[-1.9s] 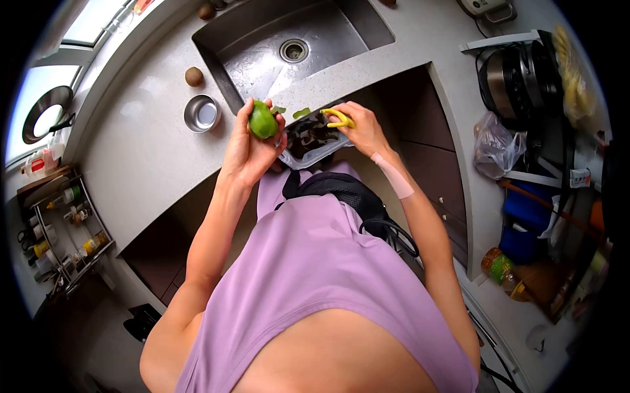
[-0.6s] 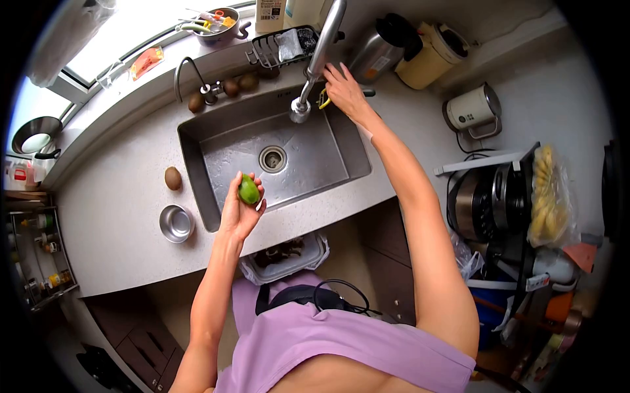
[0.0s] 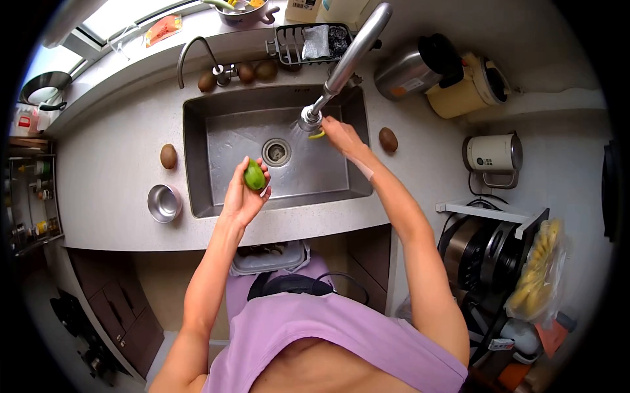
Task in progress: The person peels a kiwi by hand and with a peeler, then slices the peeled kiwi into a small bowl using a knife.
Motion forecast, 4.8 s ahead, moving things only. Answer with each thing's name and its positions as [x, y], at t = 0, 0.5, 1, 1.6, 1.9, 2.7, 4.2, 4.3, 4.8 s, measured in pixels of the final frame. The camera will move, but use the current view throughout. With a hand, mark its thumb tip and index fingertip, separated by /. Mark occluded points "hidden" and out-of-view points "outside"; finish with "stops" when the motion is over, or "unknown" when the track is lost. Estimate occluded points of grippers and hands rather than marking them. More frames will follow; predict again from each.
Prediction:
peeled green kiwi: [255, 176] [249, 189] [246, 192] [250, 191] [270, 162] [268, 167] [253, 192] [252, 194] [235, 209]
yellow peeler with dark handle: [319, 134] [311, 152] [318, 144] [308, 156] [312, 146] [309, 141] [320, 161] [311, 161] [395, 188]
left hand: [246, 157]/[260, 160] [240, 172]/[255, 174] [237, 174]/[252, 176] [241, 175]/[255, 176] [270, 146]/[280, 149] [267, 151]/[278, 152] [247, 176]/[260, 175] [246, 176]/[260, 176] [227, 192]/[242, 189]
right hand: [325, 132]/[322, 126] [302, 130]/[287, 142] [324, 115]/[307, 125] [310, 132]/[293, 135] [316, 124]/[301, 125] [306, 129]/[307, 131] [324, 159]/[322, 158] [316, 161]/[309, 150] [399, 196]/[402, 176]

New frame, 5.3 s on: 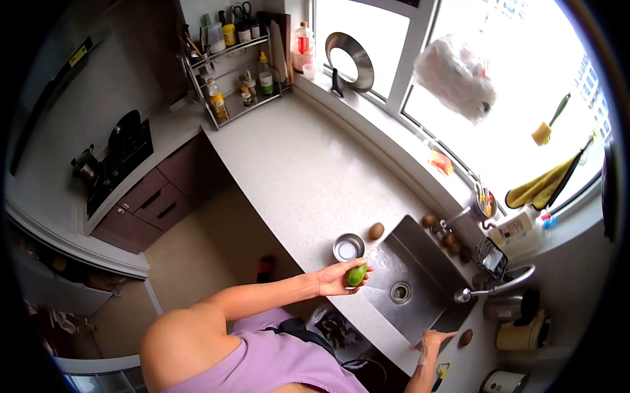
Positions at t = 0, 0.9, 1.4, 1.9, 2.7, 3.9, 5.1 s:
peeled green kiwi: [356, 275] [155, 152] [157, 126] [194, 157] [372, 276] [427, 259] [420, 265]
large knife with green handle: [205, 28] [205, 28] [208, 12] [245, 48] [461, 359] [396, 283] [407, 274]
left hand: [365, 261]/[372, 270] [151, 144]/[161, 146] [154, 119]/[163, 120] unknown
right hand: [418, 317]/[425, 314] [205, 14]/[200, 12] outside unknown

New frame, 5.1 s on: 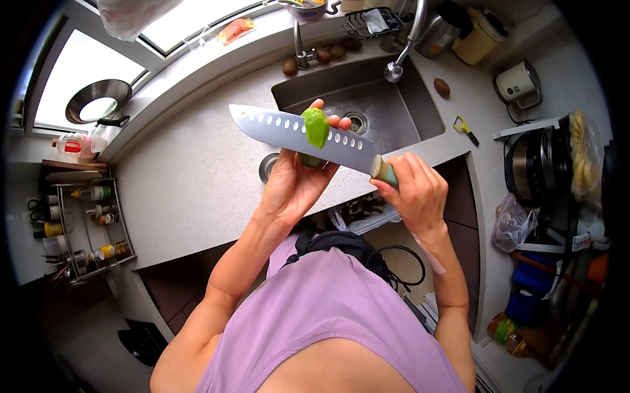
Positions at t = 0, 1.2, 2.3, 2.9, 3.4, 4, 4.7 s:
peeled green kiwi: [314, 135] [313, 141] [334, 147] [316, 154] [301, 162] [315, 156] [323, 151]
large knife with green handle: [325, 140] [412, 199] [402, 202] [399, 147] [379, 138] [380, 142] [328, 187]
left hand: [282, 126]/[317, 103] [299, 120]/[323, 108] [323, 129]/[345, 122] [319, 134]/[331, 137] [303, 141]/[311, 140] [304, 133]/[330, 137] [312, 126]/[351, 134]
right hand: [369, 180]/[393, 167] [428, 228]/[436, 228] [412, 226]/[412, 232] [404, 187]/[408, 190] [390, 185]/[396, 189] [394, 195]/[404, 192] [371, 223]/[390, 208]

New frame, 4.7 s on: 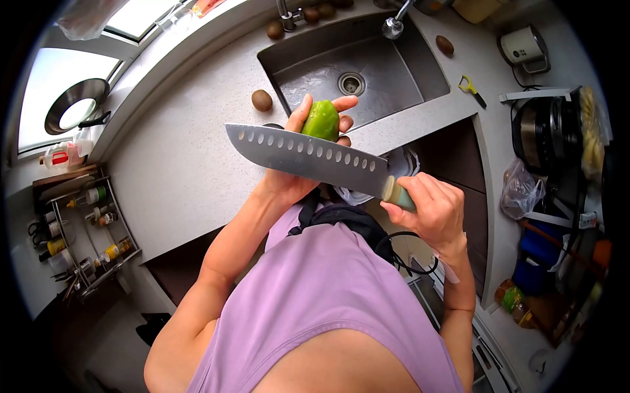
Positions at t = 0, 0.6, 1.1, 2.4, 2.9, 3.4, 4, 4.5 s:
peeled green kiwi: [321, 123] [326, 120] [323, 136] [275, 112] [280, 88] [291, 84] [293, 84] [303, 80]
large knife with green handle: [330, 163] [337, 152] [367, 106] [318, 122] [296, 110] [297, 109] [299, 106] [300, 94]
left hand: [304, 94]/[354, 100] [305, 94]/[357, 103] [310, 99]/[362, 104] [254, 103]/[275, 92] [259, 87]/[278, 78] [264, 80]/[292, 71] [263, 85]/[292, 71] [262, 80]/[295, 68]
right hand: [382, 203]/[403, 185] [388, 194]/[410, 179] [408, 169]/[430, 156] [361, 173]/[367, 168] [339, 163]/[353, 152] [341, 160]/[358, 147] [347, 155]/[365, 144] [341, 157]/[362, 146]

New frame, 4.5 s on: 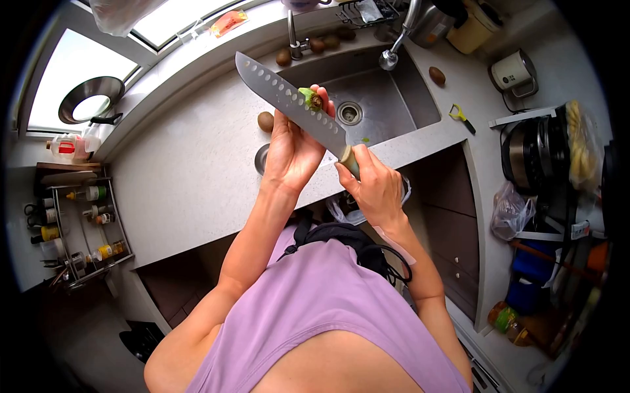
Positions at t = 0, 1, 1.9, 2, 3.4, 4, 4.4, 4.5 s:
peeled green kiwi: [308, 99] [308, 105] [297, 113] [290, 112] [264, 120] [254, 122] stops
large knife with green handle: [305, 112] [339, 95] [332, 124] [322, 127] [295, 140] [286, 141] stops
left hand: [275, 96]/[303, 89] [284, 92]/[309, 90] [299, 112]/[305, 103] [290, 112]/[299, 101] [263, 121]/[273, 106] [254, 125]/[263, 109] stops
right hand: [337, 168]/[355, 159] [362, 153]/[355, 169] [356, 172]/[360, 179] [348, 171]/[354, 175] [325, 174]/[335, 171] [314, 170]/[326, 169] stops

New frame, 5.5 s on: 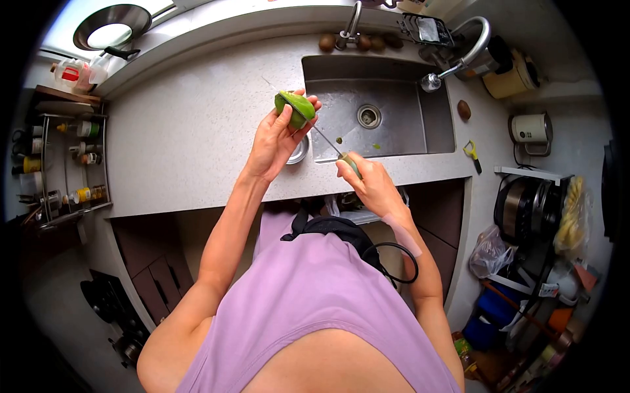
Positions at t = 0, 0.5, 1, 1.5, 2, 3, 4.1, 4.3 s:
peeled green kiwi: [294, 109] [291, 113] [285, 119] [287, 116] [271, 136] [274, 142] [272, 136] [272, 136]
large knife with green handle: [318, 132] [312, 121] [324, 122] [320, 122] [306, 148] [305, 155] [309, 160] [309, 161]
left hand: [287, 103]/[303, 92] [285, 104]/[300, 90] [287, 109]/[296, 101] [292, 109]/[297, 100] [275, 135]/[281, 129] [280, 143]/[283, 138] [278, 135]/[278, 131] [278, 135]/[278, 131]
right hand: [338, 165]/[347, 170] [344, 160]/[340, 184] [358, 147]/[351, 180] [346, 162]/[350, 174] [335, 176]/[345, 180] [329, 179]/[338, 185] unknown

